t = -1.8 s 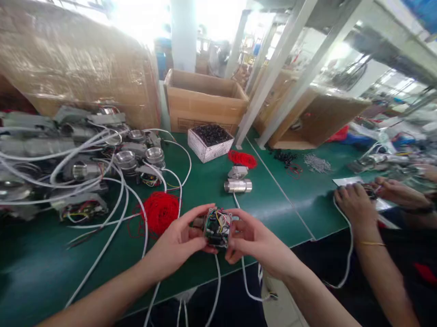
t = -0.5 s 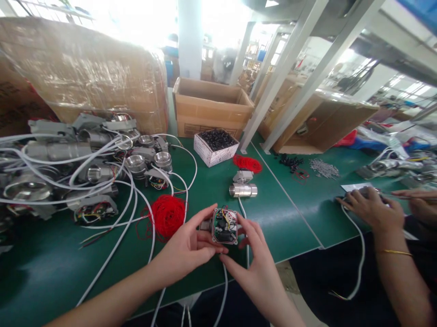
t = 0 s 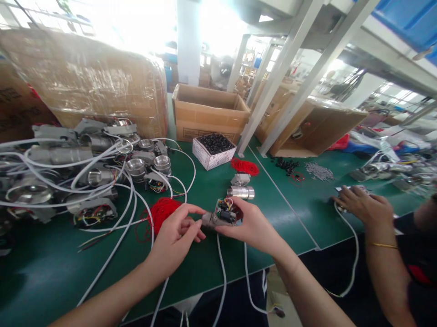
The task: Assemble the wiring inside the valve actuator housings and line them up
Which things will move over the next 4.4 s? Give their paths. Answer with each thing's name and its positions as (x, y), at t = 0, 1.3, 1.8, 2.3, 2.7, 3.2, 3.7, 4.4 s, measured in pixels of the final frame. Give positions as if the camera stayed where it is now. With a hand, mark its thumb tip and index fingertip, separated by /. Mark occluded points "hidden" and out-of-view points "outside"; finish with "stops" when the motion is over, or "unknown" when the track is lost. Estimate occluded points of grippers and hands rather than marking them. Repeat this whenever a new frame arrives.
steel valve with gray actuator and white cable: (225, 213) (271, 192) (281, 191) stops
steel valve with gray actuator and white cable: (240, 188) (253, 195) (263, 191) stops
steel valve with gray actuator and white cable: (160, 173) (160, 173) (160, 173) (160, 173) (167, 169) (206, 176) (208, 219) (208, 232)
left hand: (203, 220)/(206, 217) (247, 205)/(247, 199) (242, 211)/(241, 203) (162, 204)/(166, 204) (147, 197)/(141, 203) (152, 200)/(149, 203) (195, 237)/(195, 200) (206, 246)/(201, 234)
right hand: (215, 229)/(220, 212) (281, 204)/(268, 192) (278, 194)/(272, 185) (168, 173)/(167, 165) (158, 171)/(164, 164) (206, 163)/(207, 167) (214, 203)/(215, 207) (204, 241)/(211, 213)

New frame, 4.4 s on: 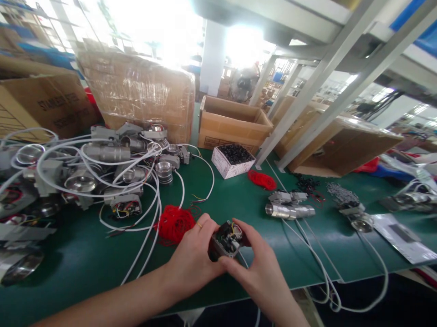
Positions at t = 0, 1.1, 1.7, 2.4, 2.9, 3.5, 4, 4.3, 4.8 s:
steel valve with gray actuator and white cable: (227, 241) (238, 248) (234, 251) (229, 256) (230, 256) (226, 263) (235, 278) (233, 273) (230, 266)
thin red sealing ring: hidden hidden hidden hidden hidden hidden hidden (195, 210) (228, 198)
left hand: (224, 255)/(220, 241) (227, 258)/(247, 263) unknown
right hand: (225, 249)/(231, 222) (224, 273)/(232, 232) unknown

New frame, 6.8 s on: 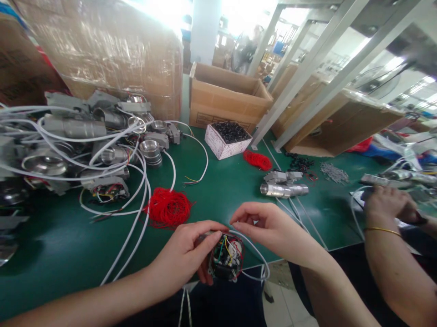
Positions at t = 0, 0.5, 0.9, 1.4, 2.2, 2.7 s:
steel valve with gray actuator and white cable: (226, 257) (226, 256) (226, 253) (227, 252) (226, 246) (227, 246)
left hand: (225, 233)/(229, 237) (226, 233)/(228, 243) (226, 232)/(231, 235) (226, 231)/(228, 232) (219, 271)/(228, 226) (221, 270)/(227, 222)
right hand: (231, 225)/(231, 231) (222, 232)/(224, 236) (234, 235)/(238, 235) (235, 256)/(237, 240) (229, 274)/(229, 242) (232, 271)/(230, 242)

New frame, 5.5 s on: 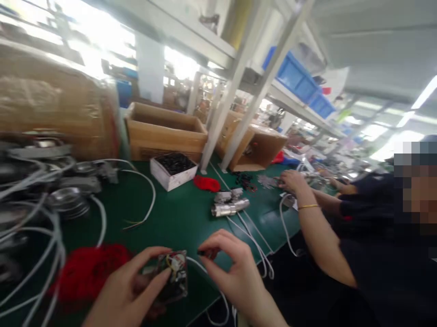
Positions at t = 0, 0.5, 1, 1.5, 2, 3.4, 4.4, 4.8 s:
steel valve with gray actuator and white cable: (171, 275) (161, 281) (166, 278) (166, 276) (164, 278) (178, 236) (202, 202) (202, 204)
left hand: (171, 260)/(171, 256) (165, 306)/(175, 255) (169, 306)/(176, 255) (170, 303)/(176, 253) (172, 305)/(175, 253) (184, 224)/(181, 225) (202, 192)/(198, 189) (202, 207)/(197, 204)
right hand: (203, 251)/(195, 252) (163, 277)/(154, 293) (177, 274)/(168, 298) (177, 274)/(167, 284) (164, 273)/(163, 290) (206, 262)/(195, 252) (232, 255)/(227, 242) (226, 266)/(222, 260)

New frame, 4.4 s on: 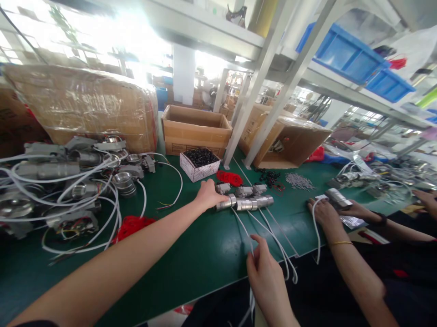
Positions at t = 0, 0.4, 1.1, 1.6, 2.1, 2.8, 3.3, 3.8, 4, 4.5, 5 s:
steel valve with gray actuator and white cable: (263, 197) (263, 197) (262, 197) (252, 198) (252, 198) (252, 198) (252, 198) (252, 198) (252, 198) (252, 198) hidden
steel valve with gray actuator and white cable: (141, 163) (141, 163) (141, 163) (141, 163) (147, 163) (175, 146) (214, 124) (256, 242) (189, 255) (169, 255) (170, 266)
left hand: (225, 188)/(221, 185) (224, 201)/(220, 198) (232, 208)/(228, 205) (137, 206)/(117, 231) (136, 215)/(141, 207) (129, 221)/(133, 222) (123, 220)/(132, 224) (153, 223)/(160, 218) (181, 285)/(189, 228) (183, 277)/(183, 236) (175, 297)/(182, 253)
right hand: (252, 252)/(248, 239) (245, 261)/(241, 254) (271, 257)/(265, 255) (174, 197)/(173, 189) (144, 165)/(148, 160) (172, 145)/(176, 146) (218, 122)/(203, 120) (248, 236)/(243, 238) (200, 262)/(205, 271) (188, 266)/(170, 249) (183, 282)/(178, 247)

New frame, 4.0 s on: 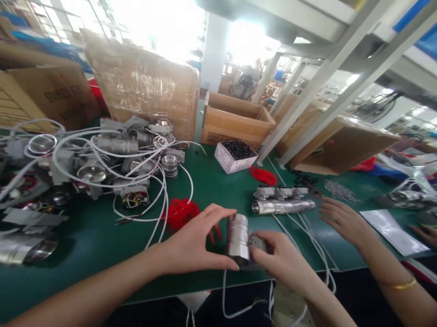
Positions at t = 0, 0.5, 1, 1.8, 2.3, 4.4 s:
steel valve with gray actuator and white cable: (244, 243) (222, 239) (226, 250) (227, 244) (226, 254) (217, 255)
left hand: (237, 268)/(239, 216) (230, 260)/(228, 222) (227, 277)/(233, 239) (225, 259)/(231, 233) (231, 272)/(229, 233) unknown
right hand: (246, 250)/(251, 259) (233, 251)/(222, 233) (229, 265)/(229, 233) (236, 260)/(229, 257) (225, 244)/(224, 255) (214, 241)/(218, 256)

